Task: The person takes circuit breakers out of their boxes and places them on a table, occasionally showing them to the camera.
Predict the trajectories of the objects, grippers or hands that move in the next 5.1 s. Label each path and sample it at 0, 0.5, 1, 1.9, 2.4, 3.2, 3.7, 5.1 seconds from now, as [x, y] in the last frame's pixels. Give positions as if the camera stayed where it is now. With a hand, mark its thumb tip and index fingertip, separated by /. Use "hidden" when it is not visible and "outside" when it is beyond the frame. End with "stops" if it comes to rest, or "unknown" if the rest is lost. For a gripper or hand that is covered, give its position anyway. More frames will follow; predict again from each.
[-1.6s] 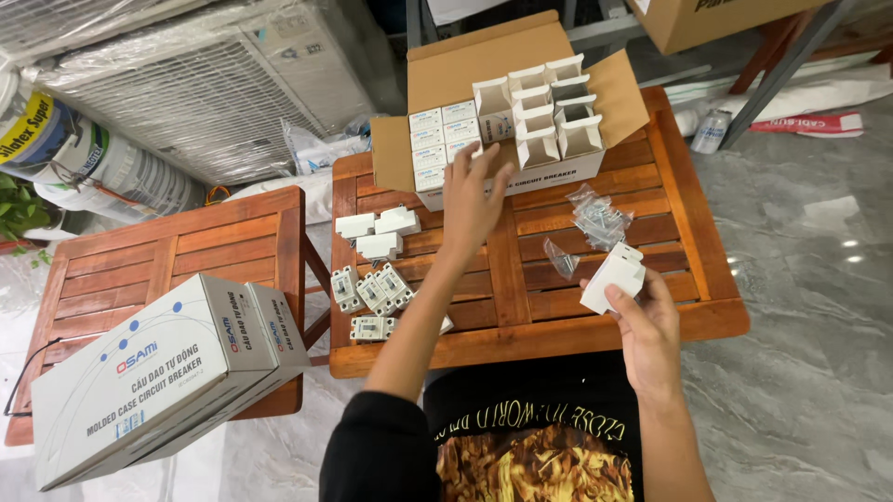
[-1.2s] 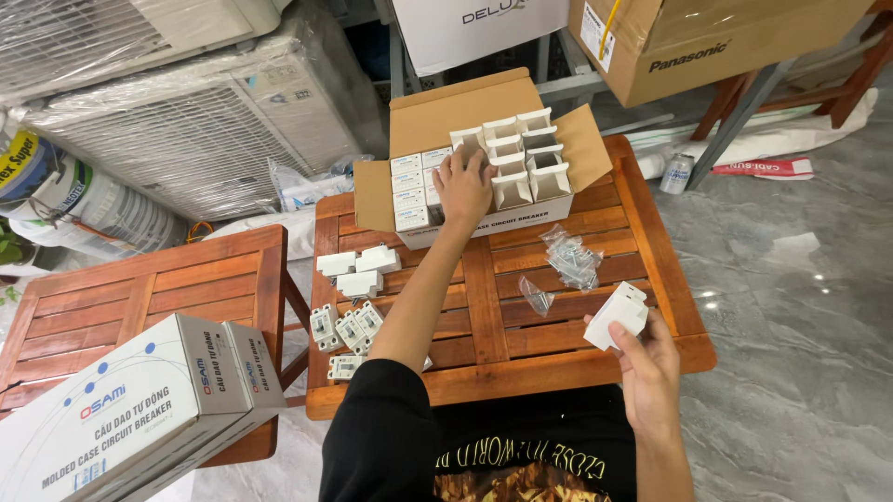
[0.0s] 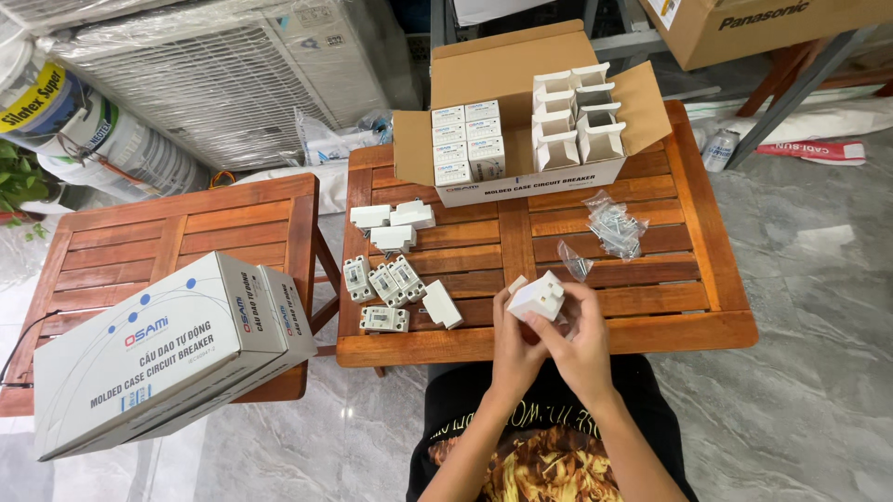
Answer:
white circuit breaker: [537, 298] [537, 299] [536, 306] hidden hidden [549, 321] [551, 321] hidden
small white product box: [522, 294] [536, 302] [543, 307] [558, 314] [545, 309] [552, 317] stops
small clear bag of screws: [575, 261] [575, 261] [575, 261] [579, 305] [554, 314] hidden hidden hidden
left hand: [562, 327]/[525, 284] [567, 330]/[523, 287] [567, 335]/[520, 288] [560, 309]/[558, 282] [537, 310]/[537, 299] [556, 336]/[539, 311] [539, 339]/[525, 316] [545, 337]/[546, 333]
right hand: [520, 320]/[549, 289] [525, 314]/[540, 290] [581, 287]/[579, 282] [586, 291]/[572, 282] [563, 320]/[556, 313] [571, 316]/[563, 313] [586, 328]/[594, 308] [569, 336]/[562, 326]

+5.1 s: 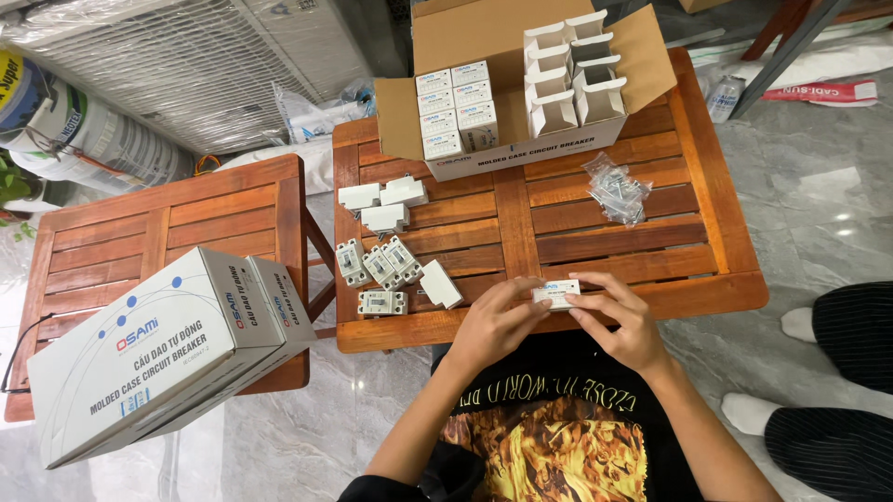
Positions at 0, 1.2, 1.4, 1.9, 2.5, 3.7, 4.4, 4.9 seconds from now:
small white product box: [555, 294] [477, 123] [478, 134] [482, 142] stops
white circuit breaker: [440, 284] [440, 284] [440, 284] [440, 284] [440, 284] [440, 284] [547, 221] [533, 262]
left hand: [546, 311]/[547, 308] [470, 191]/[451, 149] [468, 193]/[451, 150] [472, 192]/[466, 147] [476, 195]/[468, 146] [463, 330]/[419, 283] [549, 267]/[527, 186] [553, 306]/[500, 231]
right hand: [571, 309]/[563, 299] [484, 133]/[478, 101] [486, 149]/[483, 117] [475, 154]/[483, 128] [492, 200]/[488, 148] [605, 283]/[598, 280] [571, 233]/[560, 199] [558, 269]/[543, 238]

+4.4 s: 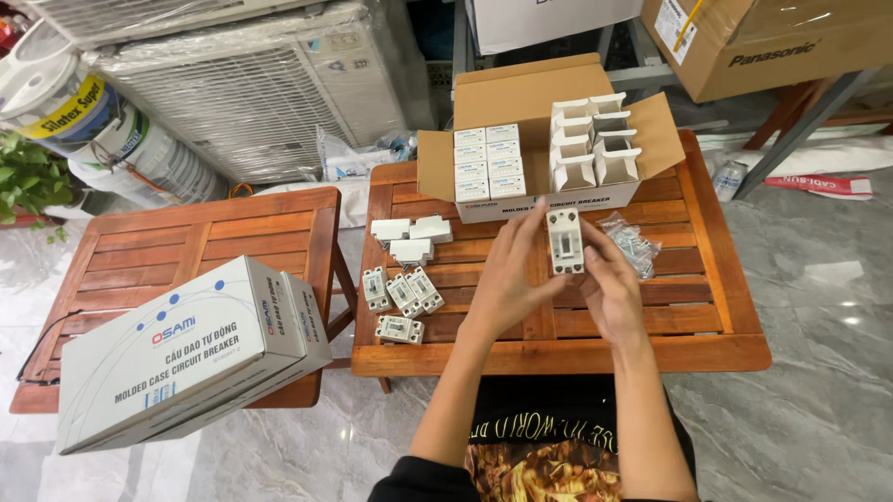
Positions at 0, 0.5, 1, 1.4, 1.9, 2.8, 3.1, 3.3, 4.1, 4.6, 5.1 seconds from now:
white circuit breaker: [565, 241] [548, 282] [572, 308] [544, 288] [554, 285] stops
left hand: [565, 283]/[551, 206] [566, 321]/[522, 250] [565, 334]/[549, 289] [552, 320]/[528, 277] [551, 315]/[537, 278] [545, 316]/[536, 280] [547, 318]/[536, 282] stops
right hand: [586, 256]/[577, 227] [572, 290]/[559, 263] [581, 272]/[582, 271] [563, 289]/[559, 251] [573, 293]/[567, 253] [565, 297]/[564, 252] [564, 296]/[565, 251] [566, 294]/[565, 251] [572, 300]/[567, 255] [567, 300]/[565, 253] [572, 291]/[567, 254]

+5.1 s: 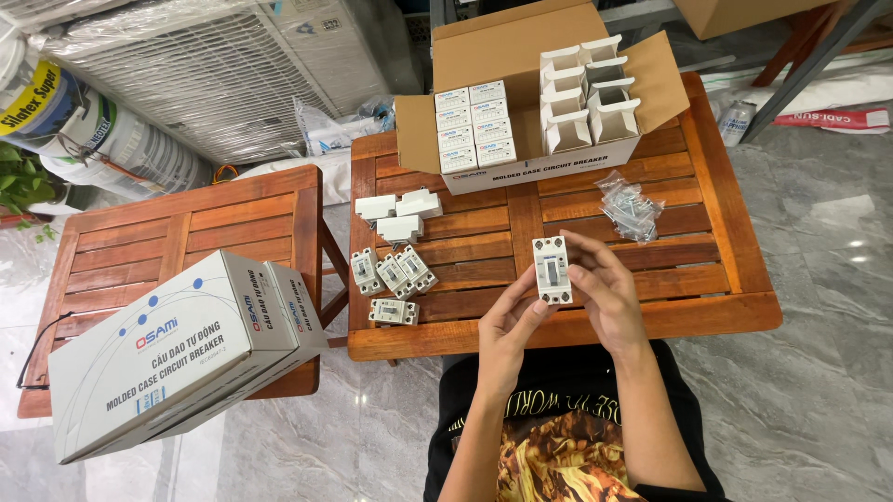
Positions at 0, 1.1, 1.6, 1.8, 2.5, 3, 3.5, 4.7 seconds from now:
white circuit breaker: [551, 271] [567, 279] [549, 273] [546, 272] [553, 271] [549, 273] stops
left hand: [543, 304]/[534, 268] [560, 317]/[548, 283] [541, 305]/[534, 274] [537, 304]/[530, 275] [542, 308]/[533, 275] [540, 310]/[526, 271] [546, 312]/[521, 267] [538, 306]/[526, 273]
right hand: [569, 272]/[563, 231] [570, 282]/[566, 262] [574, 284]/[559, 248] [563, 294]/[554, 248] [547, 306]/[545, 287] [549, 311]/[556, 245] [550, 307]/[560, 245] [547, 300]/[543, 257]

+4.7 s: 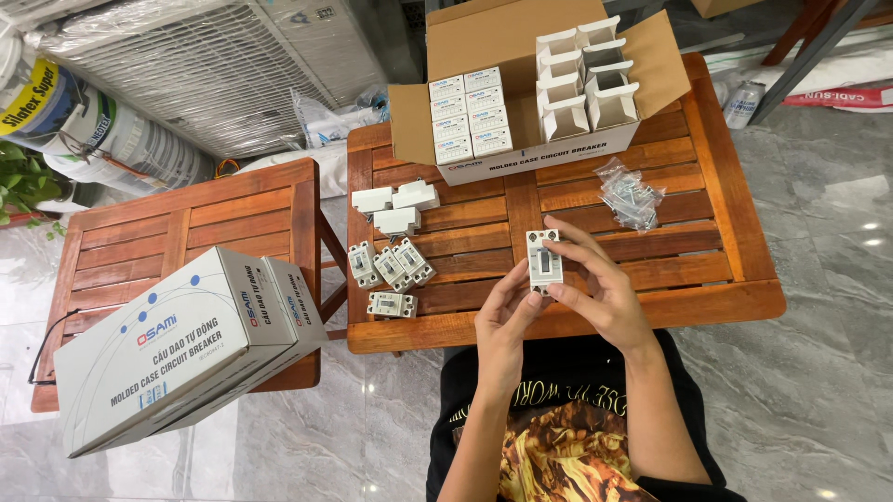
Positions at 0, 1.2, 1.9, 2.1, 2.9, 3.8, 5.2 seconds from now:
white circuit breaker: [544, 261] [530, 254] [537, 258] [539, 258] [543, 260] [544, 259] [564, 262]
left hand: [537, 296]/[525, 263] [530, 291]/[506, 254] [548, 299]/[518, 258] [545, 297]/[521, 259] [547, 297]/[526, 260] [546, 297]/[528, 258] [562, 304]/[544, 256]
right hand: [546, 290]/[542, 246] [536, 289]/[545, 233] [550, 278]/[553, 231] [556, 272]/[556, 226] [562, 270]/[557, 229] [562, 275]/[559, 226] [589, 274]/[583, 228]

